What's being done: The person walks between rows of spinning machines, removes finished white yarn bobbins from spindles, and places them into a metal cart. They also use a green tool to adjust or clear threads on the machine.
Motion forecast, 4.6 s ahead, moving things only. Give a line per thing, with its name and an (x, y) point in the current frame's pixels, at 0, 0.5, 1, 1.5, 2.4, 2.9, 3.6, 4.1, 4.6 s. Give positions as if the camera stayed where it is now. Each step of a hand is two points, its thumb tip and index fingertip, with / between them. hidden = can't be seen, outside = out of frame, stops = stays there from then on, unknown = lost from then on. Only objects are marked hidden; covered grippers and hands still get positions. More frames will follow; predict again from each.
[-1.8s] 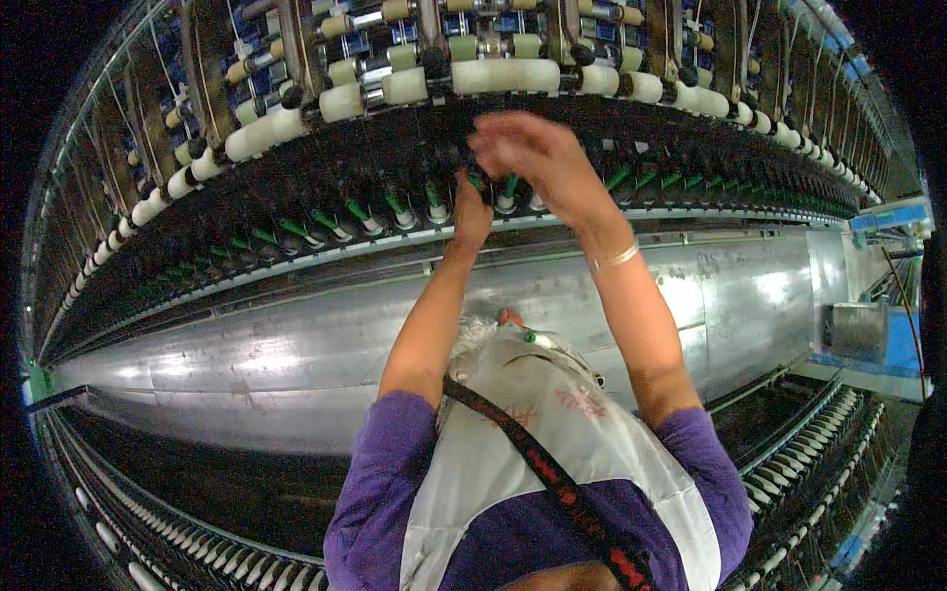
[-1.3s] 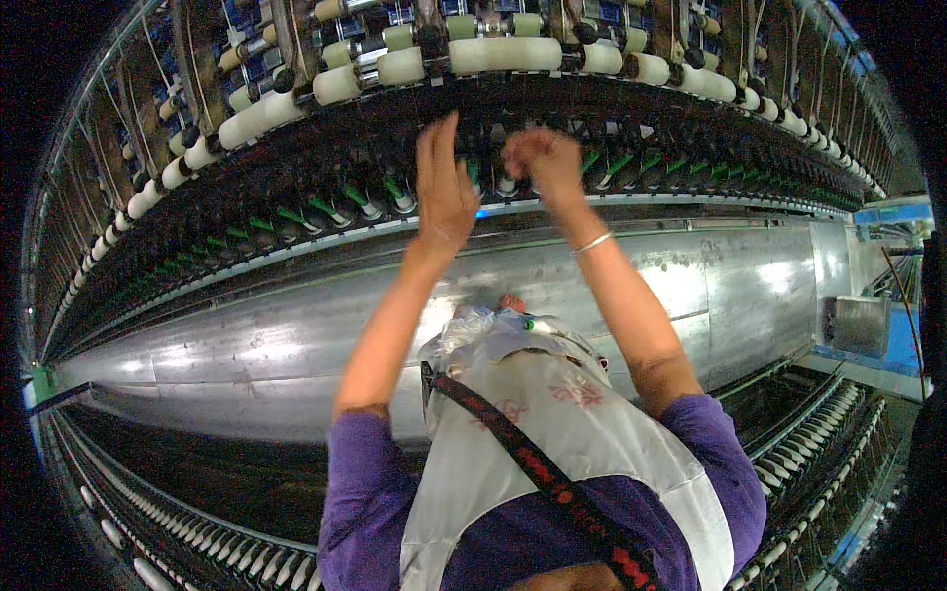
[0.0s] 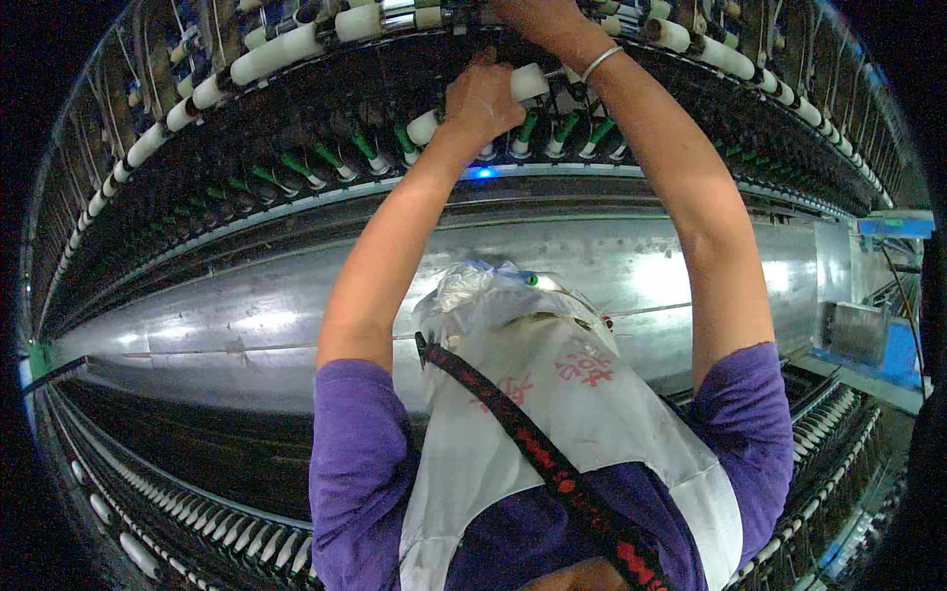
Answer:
white clearer roller: (476, 103) (600, 55) (558, 24) (558, 24) hidden hidden hidden hidden hidden
left hand: (507, 106)/(507, 78) (557, 45)/(559, 43) (558, 109)/(557, 62) (483, 294)/(486, 269) (625, 343)/(614, 338) (697, 330)/(685, 330) (810, 298)/(810, 297) (845, 308)/(843, 308) (912, 314)/(910, 324)
right hand: outside (525, 249)/(531, 244) (553, 223)/(562, 233) (545, 236)/(552, 243) (652, 317)/(648, 322) (675, 382)/(671, 386) (701, 379)/(694, 382) (807, 333)/(805, 333) (793, 353)/(793, 352)

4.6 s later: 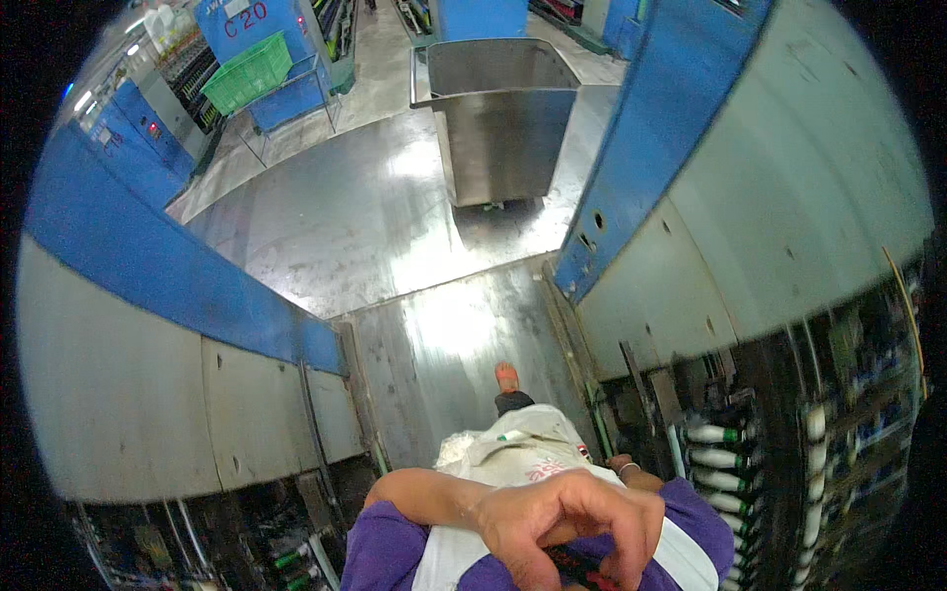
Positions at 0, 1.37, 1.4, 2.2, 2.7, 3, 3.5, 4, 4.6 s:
metal cart: (500, 121) (506, 131) (510, 131) (560, 128) (617, 111) (648, 105) (689, 106) (707, 116) (732, 149)
left hand: outside/(611, 581) (409, 95)/(434, 83) (410, 96)/(433, 85) (489, 88)/(509, 83) (580, 70)/(591, 67) (618, 67)/(630, 65) (662, 70)/(672, 69) (675, 66)/(685, 66) (714, 78)/(721, 83)
right hand: (599, 461)/(599, 467) (425, 138)/(427, 132) (428, 137)/(429, 130) (513, 113)/(530, 101) (602, 94)/(615, 86) (642, 85)/(652, 79) (680, 86)/(690, 82) (685, 74)/(695, 75) (699, 69)/(710, 73)

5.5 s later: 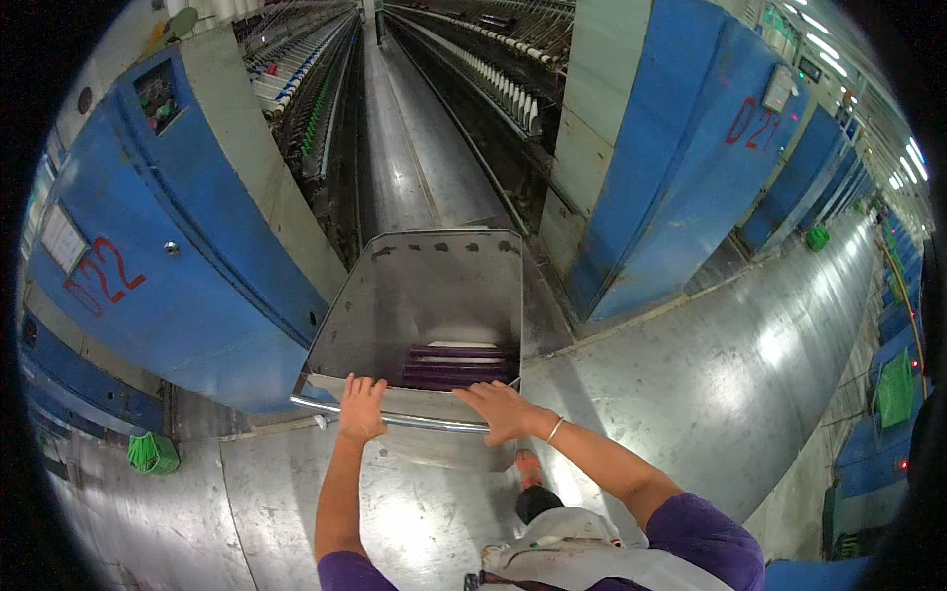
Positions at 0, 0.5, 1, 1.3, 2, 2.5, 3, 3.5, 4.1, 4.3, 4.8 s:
metal cart: (425, 328) (402, 324) (458, 370) (473, 404) (453, 269) (432, 189) (410, 138) (400, 106) (396, 95) stops
bunch of empty purple tubes: (497, 24) (497, 24) (497, 24) (497, 24) (497, 24) (497, 24) (497, 24) (497, 24) (492, 23) (456, 34) (394, 112)
left hand: (381, 423)/(382, 388) (386, 421)/(380, 385) (420, 499)/(415, 468) (431, 550)/(423, 522) (432, 382)/(419, 346) (413, 262)/(409, 235) (397, 188)/(393, 170) (401, 140)/(399, 128) (390, 118)/(391, 109) (391, 114)/(391, 106) (397, 104)/(394, 99)
right hand: (490, 438)/(460, 393) (496, 408)/(454, 368) (565, 472)/(536, 445) (570, 531)/(552, 506) (542, 350)/(529, 321) (502, 234)/(490, 212) (463, 165)/(453, 150) (430, 122)/(432, 109) (501, 29)/(499, 17) (469, 39)/(461, 27) (396, 112)/(393, 109)

